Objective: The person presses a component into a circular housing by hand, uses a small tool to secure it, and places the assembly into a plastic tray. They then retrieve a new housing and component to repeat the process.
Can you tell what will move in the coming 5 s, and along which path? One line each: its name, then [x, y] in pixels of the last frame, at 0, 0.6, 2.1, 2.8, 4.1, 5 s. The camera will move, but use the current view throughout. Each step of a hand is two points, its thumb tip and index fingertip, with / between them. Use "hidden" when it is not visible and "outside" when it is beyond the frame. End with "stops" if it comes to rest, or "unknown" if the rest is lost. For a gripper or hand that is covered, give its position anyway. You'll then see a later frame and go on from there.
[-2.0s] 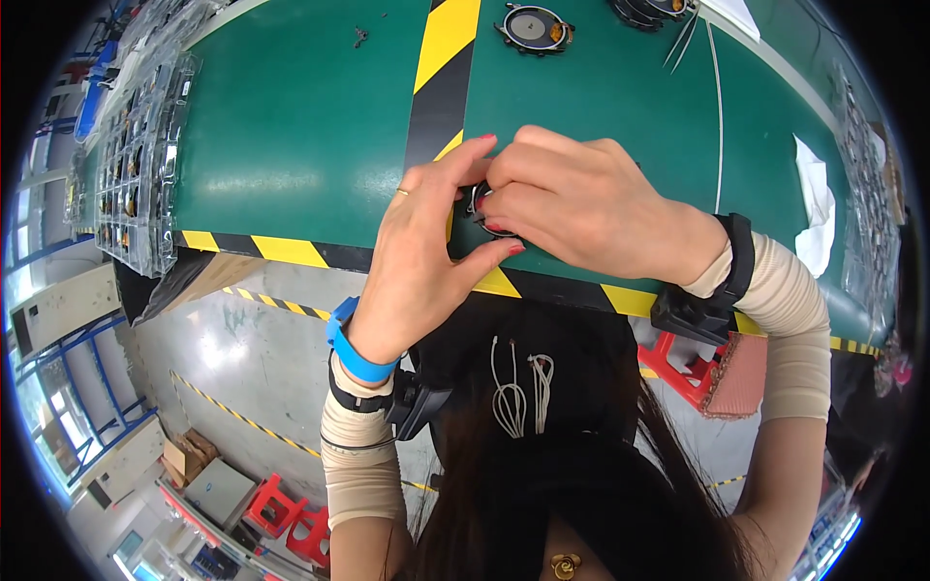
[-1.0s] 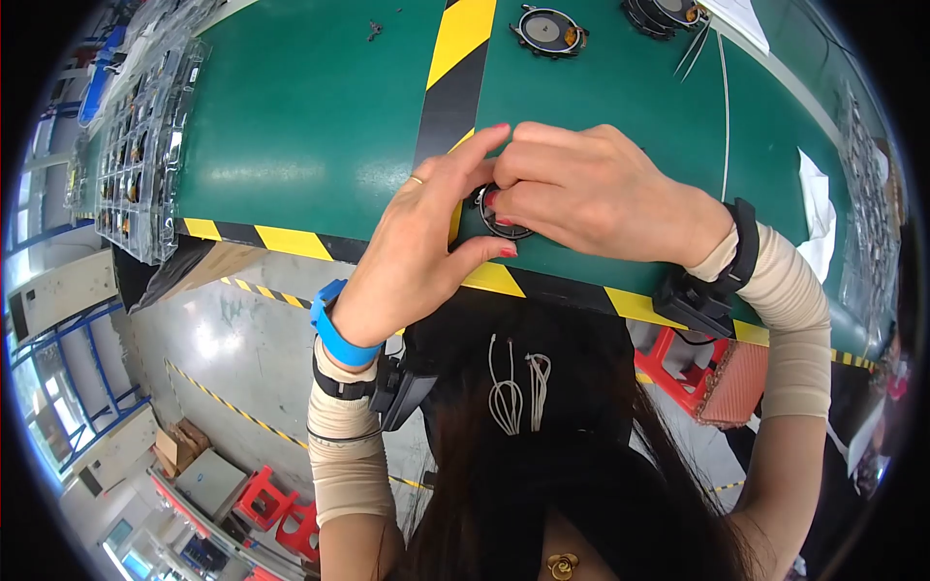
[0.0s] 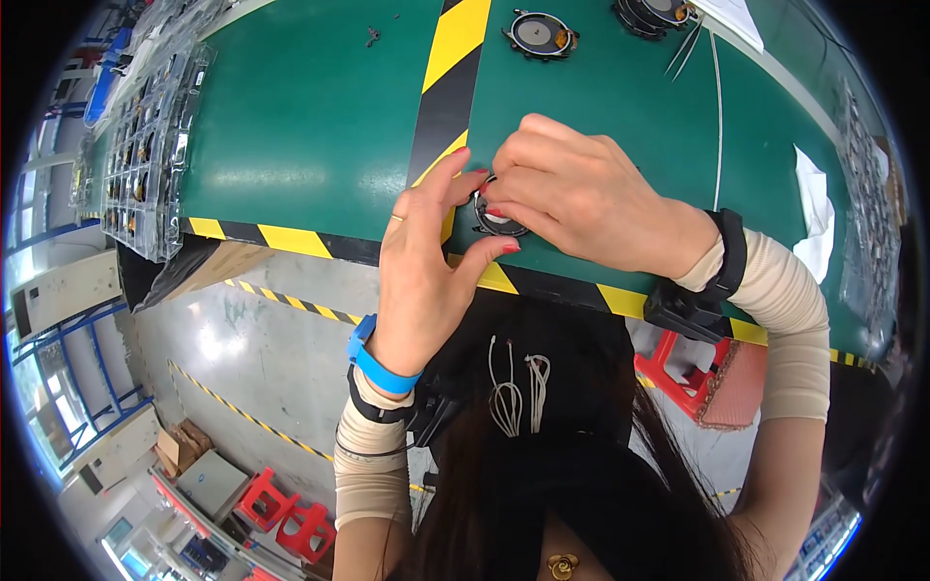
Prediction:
round black watch housing: [500, 208] [501, 207] [499, 211] [501, 219] [504, 228] [493, 226]
left hand: [505, 244]/[464, 152] [501, 241]/[472, 145] [528, 247]/[464, 153] [522, 252]/[470, 148] [506, 258]/[468, 148] [498, 255]/[470, 151]
right hand: [504, 208]/[503, 195] [512, 226]/[512, 212] [508, 220]/[507, 211] [518, 222]/[514, 217] [515, 229]/[507, 222] [499, 247]/[506, 241]

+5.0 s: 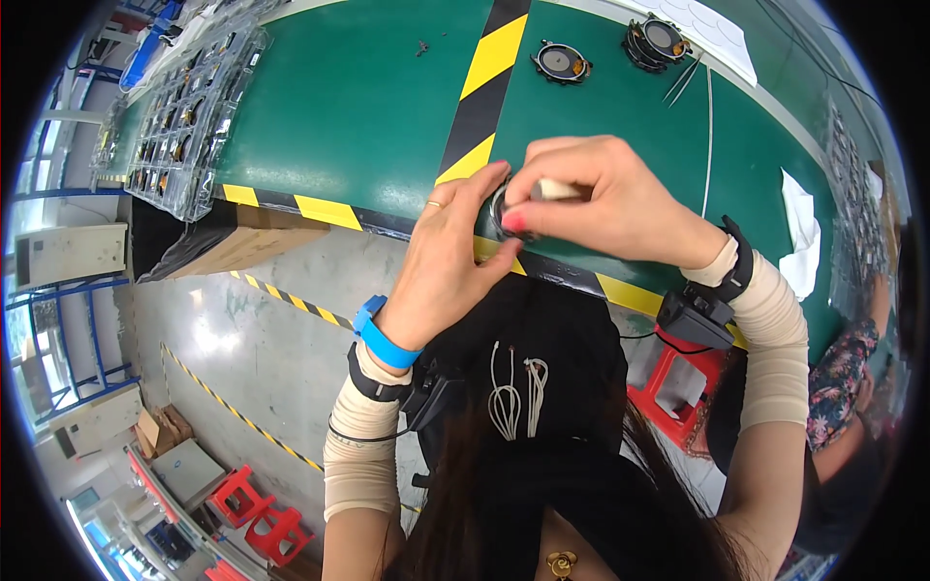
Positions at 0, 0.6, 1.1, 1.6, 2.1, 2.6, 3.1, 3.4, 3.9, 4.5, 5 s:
round black watch housing: [509, 214] [517, 205] [517, 205] [523, 193] [526, 208] [535, 209] [523, 205] [527, 204] stops
small cream-handled pick tool: [558, 189] [559, 171] [547, 157] [556, 202] [563, 149] [577, 167] [527, 227] [570, 213] [534, 281] hidden hidden
left hand: [509, 247]/[495, 150] [443, 135]/[460, 103] [409, 38]/[419, 31] [506, 198]/[517, 98] [528, 262]/[500, 146] [515, 255]/[522, 128] [515, 238]/[529, 117] [516, 248]/[515, 131] [489, 234]/[541, 170] [516, 251]/[539, 176] [528, 253]/[534, 173]
right hand: [514, 226]/[519, 222] [516, 198]/[504, 200] [530, 178]/[525, 151] [554, 204]/[550, 188] [581, 160]/[567, 133] [591, 179]/[578, 154] [527, 226]/[519, 209] [554, 226]/[557, 209] [520, 302]/[503, 248] [542, 234]/[530, 213] [543, 220]/[532, 197]

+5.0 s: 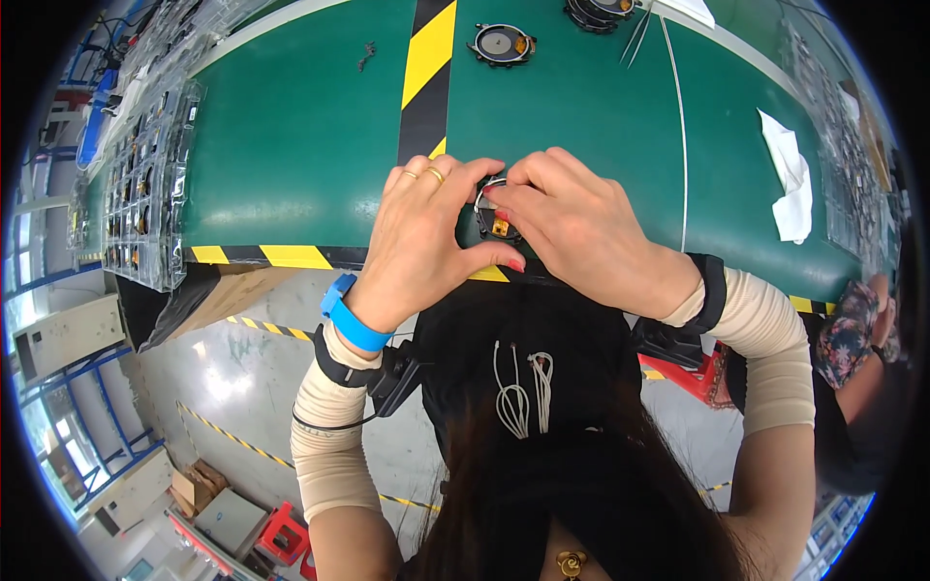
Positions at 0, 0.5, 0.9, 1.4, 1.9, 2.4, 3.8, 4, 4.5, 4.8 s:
right hand: [516, 217]/[499, 197] [522, 224]/[504, 210] [524, 232]/[499, 220] [528, 228]/[500, 206] [527, 222]/[501, 205] [528, 228]/[501, 216] [525, 224]/[509, 213] [533, 230]/[511, 222] [508, 217]/[504, 206] [512, 219]/[503, 207]

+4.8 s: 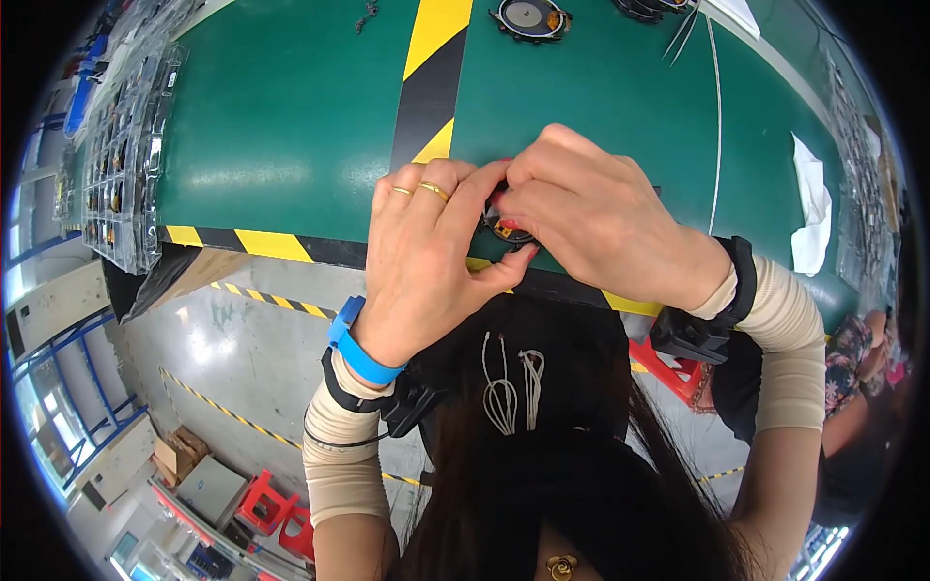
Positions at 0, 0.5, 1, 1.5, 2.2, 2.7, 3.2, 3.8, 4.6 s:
small cream-handled pick tool: hidden hidden hidden hidden hidden [528, 167] [510, 223] hidden hidden
left hand: [508, 247]/[505, 171] [503, 249]/[500, 171] [500, 249]/[496, 171] [504, 254]/[500, 175] [502, 246]/[484, 163] [505, 248]/[467, 150] [466, 240]/[473, 164] [501, 246]/[463, 138] [519, 250]/[451, 144]
right hand: [522, 217]/[514, 204] [526, 226]/[513, 212] [528, 224]/[519, 216] [528, 229]/[523, 221] [523, 213]/[520, 199] [531, 193]/[514, 171] [527, 236]/[519, 216] [514, 223]/[506, 211] [527, 238]/[514, 227]

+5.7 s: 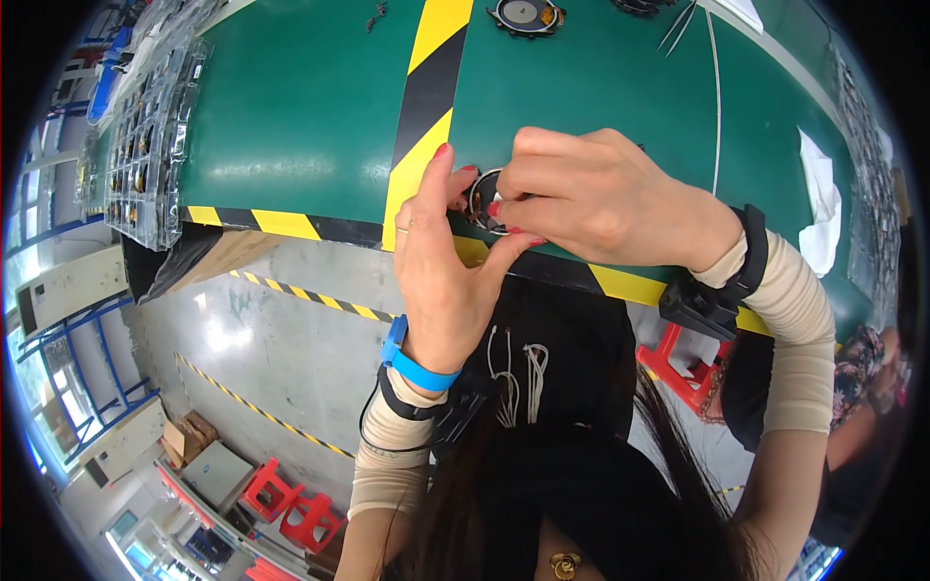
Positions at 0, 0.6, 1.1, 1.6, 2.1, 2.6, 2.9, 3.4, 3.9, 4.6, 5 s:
round black watch housing: [494, 200] [494, 197] [497, 207] [495, 198] [497, 200] [497, 200] [497, 200] [497, 200] [497, 200] [382, 166] [167, 203]
small cream-handled pick tool: hidden hidden hidden [508, 198] hidden hidden hidden hidden [569, 124] hidden hidden
left hand: [523, 232]/[447, 146] [523, 230]/[445, 147] [532, 235]/[461, 143] [525, 235]/[462, 140] [504, 265]/[497, 243] [332, 59]/[343, 35] [378, 30]/[383, 11] [158, 131]/[160, 121] [128, 195]/[133, 184] [241, 273]/[243, 259] [373, 292]/[382, 280]
right hand: [528, 237]/[516, 217] [525, 221]/[512, 206] [522, 220]/[509, 205] [546, 217]/[533, 198] [567, 269]/[542, 256] [549, 190]/[548, 171] [541, 201]/[537, 183] [562, 188]/[557, 172] [584, 132]/[579, 116] [372, 205]/[336, 161] [149, 235]/[133, 212]

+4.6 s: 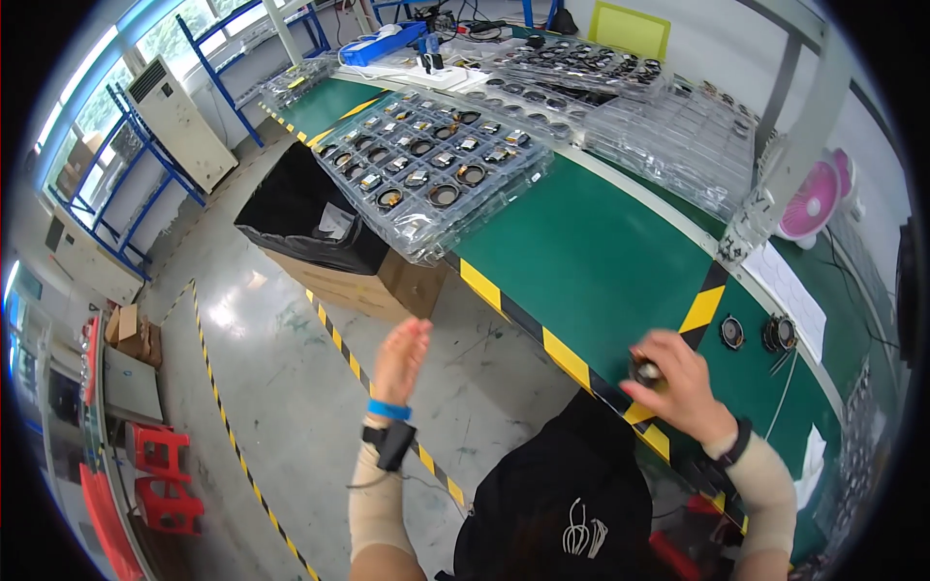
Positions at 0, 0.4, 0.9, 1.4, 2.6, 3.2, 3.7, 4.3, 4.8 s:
round black watch housing: [647, 372] [420, 224] [415, 220] [357, 166] hidden hidden hidden hidden hidden
small cream-handled pick tool: hidden hidden [513, 207] [426, 155] hidden hidden hidden hidden hidden
clear plastic tray of watch housings: [427, 163] [427, 163] [416, 166] [375, 132] [366, 124] stops
left hand: [406, 329]/[413, 320] [489, 429]/[500, 425] [522, 289]/[525, 283] [495, 254]/[495, 251] [477, 226]/[471, 224] [467, 231]/[462, 221] [462, 218]/[460, 215] [455, 216]/[455, 212] [449, 232]/[448, 226]
right hand: [619, 387]/[632, 353] [400, 231]/[409, 199] [491, 180]/[488, 190] [406, 142]/[413, 152] unknown

